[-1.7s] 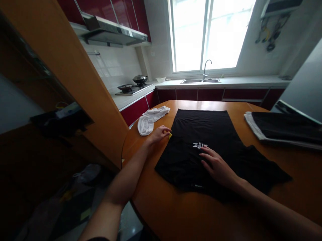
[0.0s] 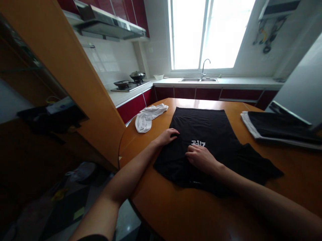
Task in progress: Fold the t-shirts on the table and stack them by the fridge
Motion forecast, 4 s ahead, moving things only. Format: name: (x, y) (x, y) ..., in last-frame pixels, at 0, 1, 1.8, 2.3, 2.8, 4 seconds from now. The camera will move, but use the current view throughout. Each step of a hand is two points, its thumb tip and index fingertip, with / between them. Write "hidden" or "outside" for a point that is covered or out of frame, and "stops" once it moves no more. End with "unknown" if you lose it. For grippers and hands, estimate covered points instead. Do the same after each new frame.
right hand: (189, 158)/(188, 159) (182, 161)/(180, 149) (182, 160)/(181, 152) stops

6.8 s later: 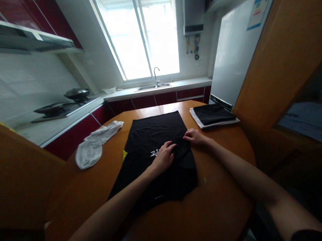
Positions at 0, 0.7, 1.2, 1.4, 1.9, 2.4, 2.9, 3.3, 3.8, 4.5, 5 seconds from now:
left hand: (171, 153)/(176, 145) (177, 166)/(178, 166) (177, 164)/(177, 163) (181, 165)/(182, 165) (187, 173)/(183, 170) (170, 156)/(168, 156) (175, 153)/(176, 152) (186, 165)/(191, 157) (178, 140)/(177, 139) (177, 145)/(177, 145) (180, 144)/(178, 141)
right hand: (183, 138)/(185, 139) (184, 137)/(185, 139) (185, 137)/(185, 137) (187, 136)/(188, 136) (199, 180)/(198, 168) (204, 175)/(200, 174) (209, 178)/(204, 172) (211, 181)/(204, 173) (191, 182)/(187, 162) (186, 136)/(183, 133) (186, 134)/(183, 133)

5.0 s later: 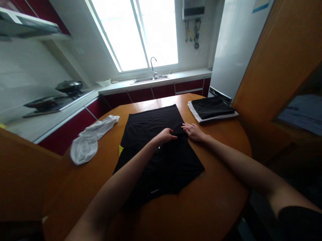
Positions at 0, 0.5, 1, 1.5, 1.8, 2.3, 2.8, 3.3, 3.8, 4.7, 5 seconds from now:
left hand: (177, 139)/(175, 136) (174, 135)/(174, 130) (176, 144)/(178, 135) (186, 149)/(183, 137) (183, 144)/(181, 133) (178, 145)/(179, 135) (133, 134)/(135, 127) (141, 159)/(140, 146) (135, 159)/(136, 147) (130, 187)/(138, 170) (115, 223)/(123, 204)
right hand: (183, 129)/(180, 128) (183, 129)/(180, 128) (186, 124)/(183, 122) (182, 134)/(178, 127) (187, 128)/(184, 121) (180, 141)/(178, 132) (175, 139)/(172, 129) (166, 159)/(168, 143) (170, 154)/(171, 141) (181, 169)/(173, 158) (202, 184)/(192, 176)

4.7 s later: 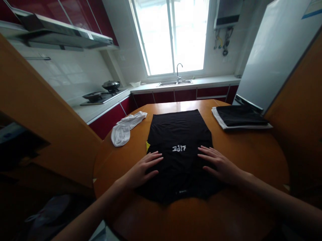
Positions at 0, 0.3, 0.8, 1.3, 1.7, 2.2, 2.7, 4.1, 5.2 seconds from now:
black t-shirt with white and yellow print: (180, 147) (180, 147) (180, 149) (180, 144) (178, 135) (179, 134) (178, 132) (178, 131) (183, 153)
left hand: (158, 171)/(165, 158) (144, 196)/(152, 183) (140, 191)/(146, 193) (142, 162)/(144, 162) (151, 136)/(151, 138) (151, 134)/(151, 134) (154, 130)/(154, 130) (164, 140)/(164, 133) (151, 149)/(149, 151)
right hand: (204, 167)/(197, 156) (225, 187)/(214, 176) (227, 185)/(223, 187) (220, 150)/(218, 152) (201, 129)/(201, 131) (201, 126)/(200, 127) (197, 123)/(197, 124) (188, 134)/(189, 128) (213, 145)/(215, 146)

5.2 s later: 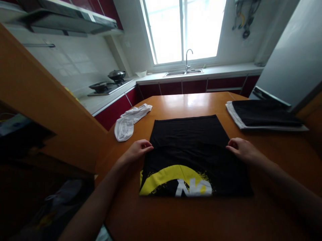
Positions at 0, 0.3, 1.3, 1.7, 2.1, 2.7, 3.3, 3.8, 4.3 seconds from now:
black t-shirt with white and yellow print: (190, 156) (190, 156) (188, 155) (188, 155) (188, 155) (189, 158) (190, 157) (194, 168) (193, 149)
left hand: (154, 148)/(153, 149) (157, 149)/(155, 149) (169, 159)/(173, 147) (170, 173)/(175, 156) (164, 187)/(173, 169) (139, 196)/(151, 194) (140, 187)/(147, 188) (130, 202)/(138, 201) (147, 133)/(149, 131)
right hand: (226, 147)/(229, 149) (228, 142)/(230, 145) (215, 155)/(210, 144) (218, 167)/(211, 152) (223, 177)/(214, 161) (246, 191)/(236, 188) (252, 187)/(243, 186) (275, 201)/(268, 198) (231, 125)/(229, 125)

